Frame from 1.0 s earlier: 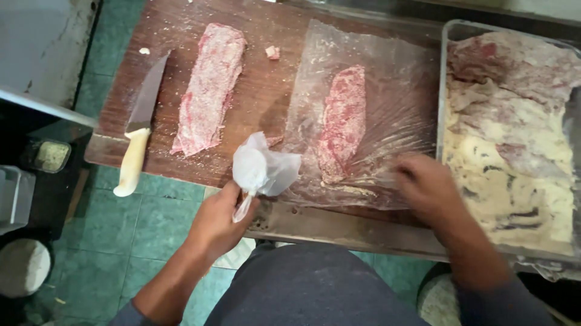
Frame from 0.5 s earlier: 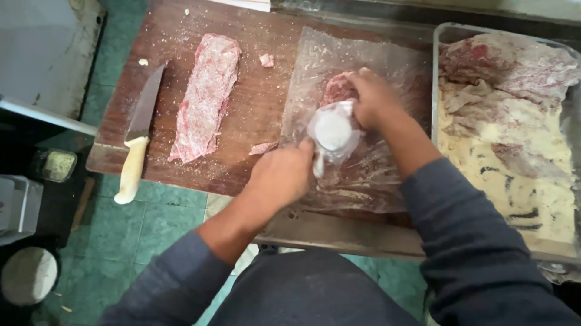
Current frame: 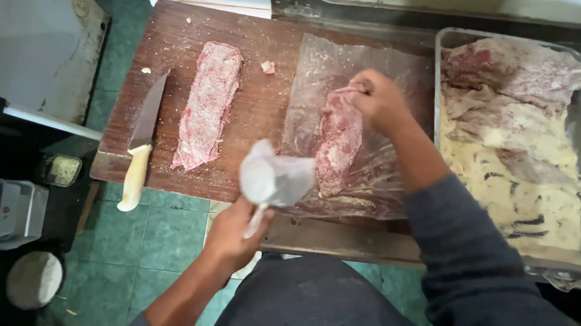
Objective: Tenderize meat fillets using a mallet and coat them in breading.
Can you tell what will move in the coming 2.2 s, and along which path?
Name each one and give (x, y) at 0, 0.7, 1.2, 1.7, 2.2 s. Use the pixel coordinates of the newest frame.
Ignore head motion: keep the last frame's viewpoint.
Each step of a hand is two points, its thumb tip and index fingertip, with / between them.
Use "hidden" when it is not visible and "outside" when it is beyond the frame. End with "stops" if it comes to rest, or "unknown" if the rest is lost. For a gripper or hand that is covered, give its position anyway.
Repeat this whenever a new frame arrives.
plastic-wrapped meat mallet: (262, 183) (252, 165) (372, 97) (379, 115) (343, 125)
raw meat fillet: (339, 139) (353, 132) (364, 150) (369, 152) (359, 146)
left hand: (267, 214)/(263, 196) (254, 206)/(248, 193) (349, 141)/(345, 111) (355, 155)/(353, 127) (324, 152)/(317, 138)
right hand: (354, 100)/(349, 89) (354, 177)/(361, 185) (345, 204)/(346, 198) (349, 198)/(349, 196) (356, 193)/(350, 187)

